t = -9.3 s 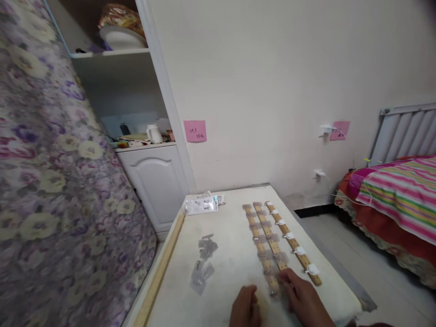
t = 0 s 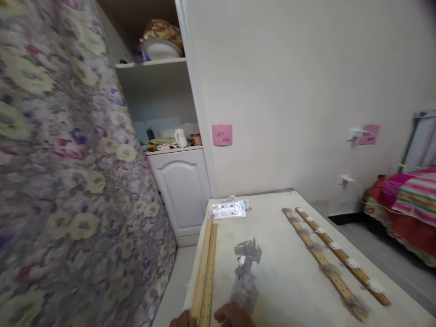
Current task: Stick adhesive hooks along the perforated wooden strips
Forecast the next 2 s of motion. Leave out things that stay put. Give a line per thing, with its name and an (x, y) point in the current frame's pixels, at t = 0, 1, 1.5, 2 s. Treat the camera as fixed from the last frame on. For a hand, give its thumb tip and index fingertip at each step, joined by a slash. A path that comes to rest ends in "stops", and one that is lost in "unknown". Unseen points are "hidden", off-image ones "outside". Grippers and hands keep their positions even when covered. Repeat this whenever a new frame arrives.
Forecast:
perforated wooden strip for clear hooks: (317, 254) (313, 243) (281, 247) (242, 252)

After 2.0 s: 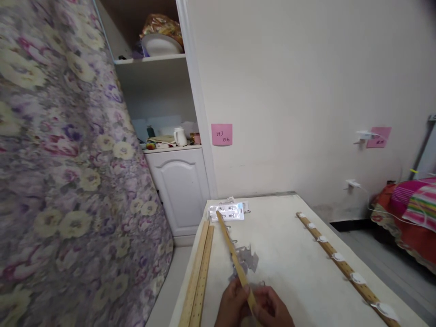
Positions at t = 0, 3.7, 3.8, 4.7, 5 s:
perforated wooden strip for clear hooks: (236, 260) (219, 273) (214, 273) (197, 274) (195, 273)
left hand: (250, 286)/(251, 282) (220, 310)/(227, 303) unknown
right hand: (253, 305)/(253, 299) (218, 291)/(221, 290) (211, 290)/(213, 288) (199, 295)/(196, 288) (199, 295)/(194, 288)

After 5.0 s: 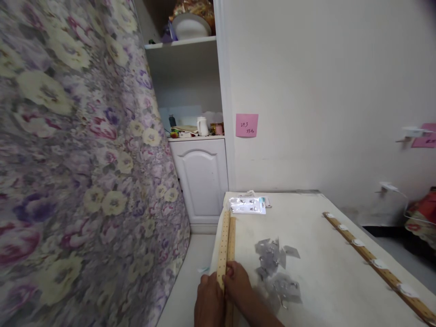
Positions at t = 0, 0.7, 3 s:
right hand: (229, 278)/(223, 271) (229, 282)/(223, 273) (399, 280)/(395, 261)

